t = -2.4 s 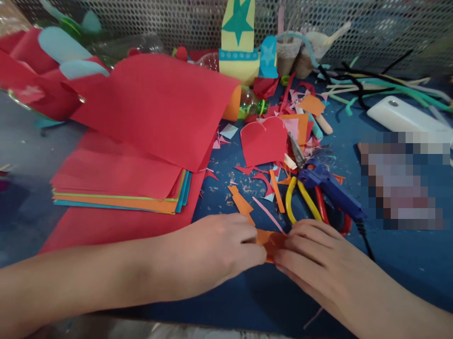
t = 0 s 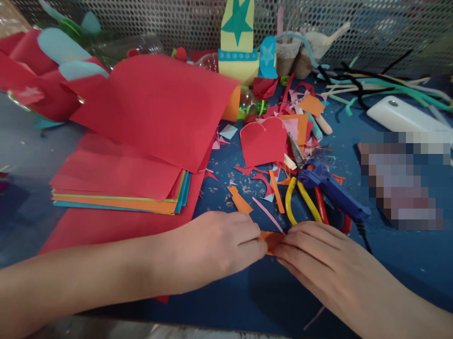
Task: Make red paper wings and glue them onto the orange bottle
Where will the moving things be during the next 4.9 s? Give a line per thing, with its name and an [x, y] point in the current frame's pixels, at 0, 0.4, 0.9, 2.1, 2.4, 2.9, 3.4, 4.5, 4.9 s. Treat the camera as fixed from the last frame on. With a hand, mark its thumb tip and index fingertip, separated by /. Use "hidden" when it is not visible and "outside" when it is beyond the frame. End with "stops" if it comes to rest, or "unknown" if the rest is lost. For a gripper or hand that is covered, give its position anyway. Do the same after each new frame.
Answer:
rolled orange paper strip: [271, 242] [269, 241] [270, 241] [269, 239] [271, 238] [269, 236] [270, 235] [272, 232] [272, 238]
left hand: [253, 249]/[252, 258] [250, 250]/[243, 258] [250, 245]/[249, 256] [249, 240]/[245, 249] [253, 244]/[250, 249] [251, 238]/[250, 242] [255, 237]/[251, 242] [268, 244]/[275, 231] [270, 238]/[274, 233]
right hand: [291, 253]/[273, 254] [290, 254]/[274, 253] [296, 251]/[276, 252] [297, 246]/[274, 242] [300, 247]/[275, 246] [299, 242]/[277, 240] [297, 242]/[278, 238] [284, 244]/[280, 252] [283, 253]/[274, 265]

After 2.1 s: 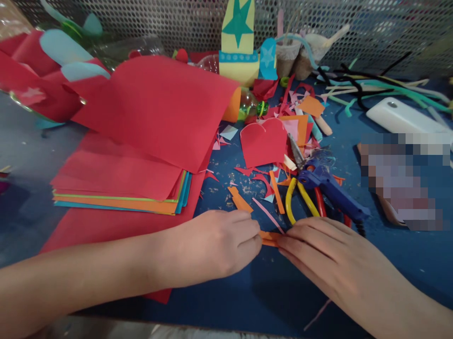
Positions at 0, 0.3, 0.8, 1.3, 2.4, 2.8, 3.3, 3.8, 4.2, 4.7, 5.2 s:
rolled orange paper strip: [270, 239] [271, 238] [270, 236] [271, 235] [273, 232] [273, 239] [272, 237] [272, 235] [270, 239] [272, 240] [253, 196]
blue hot glue gun: [329, 189] [329, 189] [329, 189] [329, 189] [329, 189] [329, 189] [329, 189] [329, 189] [329, 189] [329, 189] [320, 182]
left hand: [249, 241]/[246, 250] [253, 244]/[251, 249] [252, 239]/[251, 243] [255, 237]/[252, 242] [269, 244]/[276, 231] [271, 239]/[274, 233] [276, 246]/[284, 241] [273, 240]/[278, 234] [278, 248]/[288, 245] [283, 242]/[287, 244] [256, 191]/[254, 193]
right hand: [298, 246]/[275, 243] [300, 247]/[276, 246] [300, 243]/[278, 240] [298, 243]/[278, 239] [284, 245]/[281, 252] [283, 253]/[275, 265] [284, 254]/[276, 268] [277, 254]/[270, 261] [276, 252]/[275, 268] [282, 256]/[283, 259] [311, 187]/[325, 176]

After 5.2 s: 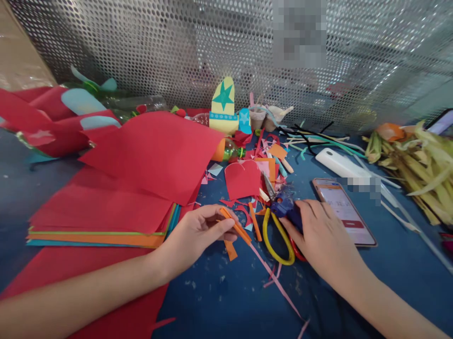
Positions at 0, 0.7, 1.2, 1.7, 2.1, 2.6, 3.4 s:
blue hot glue gun: [289, 212] [282, 259] [278, 260] [275, 264] [274, 267] [274, 268] hidden
right hand: [283, 217]/[293, 207] [285, 284]/[266, 247] [285, 292]/[268, 246] [275, 290]/[261, 253] [278, 290]/[259, 256] [279, 296]/[266, 279] unknown

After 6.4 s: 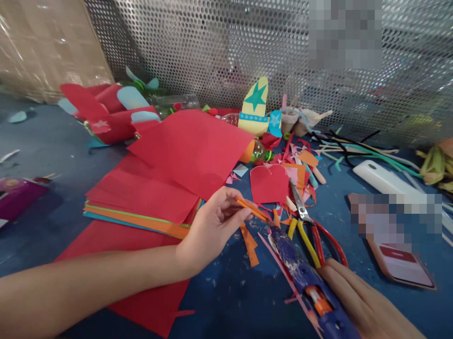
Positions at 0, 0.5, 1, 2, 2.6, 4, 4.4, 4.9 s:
rolled orange paper strip: [253, 210] [255, 215] [254, 210] [261, 227] [275, 259] [276, 272] [274, 276] [276, 264]
blue hot glue gun: [306, 281] [306, 280] [306, 280] [321, 229] [329, 233] stops
left hand: [246, 209]/[242, 205] [251, 216]/[245, 212] [247, 211]/[242, 207] [259, 229]/[248, 219] [277, 265]/[268, 253] [276, 281]/[279, 282] [274, 283]/[283, 285] [273, 265]/[279, 262]

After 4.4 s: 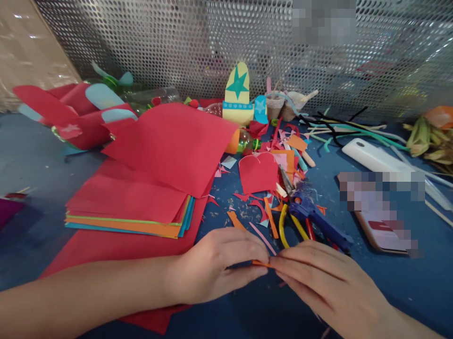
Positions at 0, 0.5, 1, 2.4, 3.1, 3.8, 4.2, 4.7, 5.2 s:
rolled orange paper strip: [263, 265] [265, 252] [260, 251] [279, 253] [276, 249] [280, 260] [289, 269] [289, 266] [283, 255]
left hand: [264, 271]/[272, 271] [263, 254]/[268, 250] [258, 251]/[265, 250] [260, 251]/[269, 255] [260, 254]/[263, 249] [261, 257]/[273, 262] [264, 264]/[272, 270] [261, 259]/[272, 264] [259, 249]/[267, 252]
right hand: [291, 273]/[271, 267] [293, 256]/[284, 256] [288, 257]/[276, 257] [287, 256]/[276, 253] [296, 249]/[285, 252] [288, 258]/[281, 260] [283, 266]/[278, 267] [285, 264]/[280, 264] [285, 256]/[276, 253]

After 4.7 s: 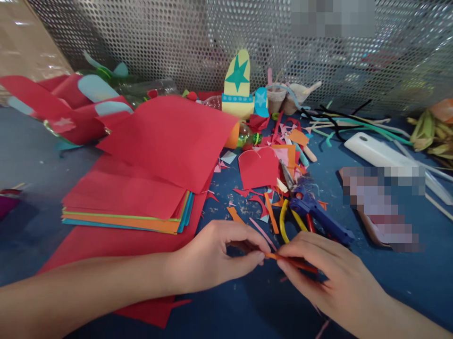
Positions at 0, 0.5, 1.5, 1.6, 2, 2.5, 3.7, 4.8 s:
rolled orange paper strip: [289, 262] [283, 251] [251, 218] [252, 219] [251, 219] [244, 211] [241, 201] [240, 220]
blue hot glue gun: [315, 211] [315, 211] [311, 203] [310, 195] [316, 183] [316, 193] stops
scissors with yellow and red handles: [295, 205] [295, 205] [295, 205] [295, 205] [295, 205] [295, 205] [303, 247] [294, 257]
left hand: [261, 255]/[272, 259] [259, 245]/[267, 247] [240, 219]/[248, 221] [240, 220]/[249, 221] [241, 219]/[249, 221] [236, 211]/[245, 213] [241, 204]/[247, 209] [252, 227]/[257, 242]
right hand: [286, 259]/[280, 260] [285, 252]/[276, 249] [310, 215]/[314, 194] [312, 209]/[318, 187] [315, 197]/[319, 176] [305, 210]/[325, 206] [307, 255]/[293, 250] [286, 298]/[287, 249]

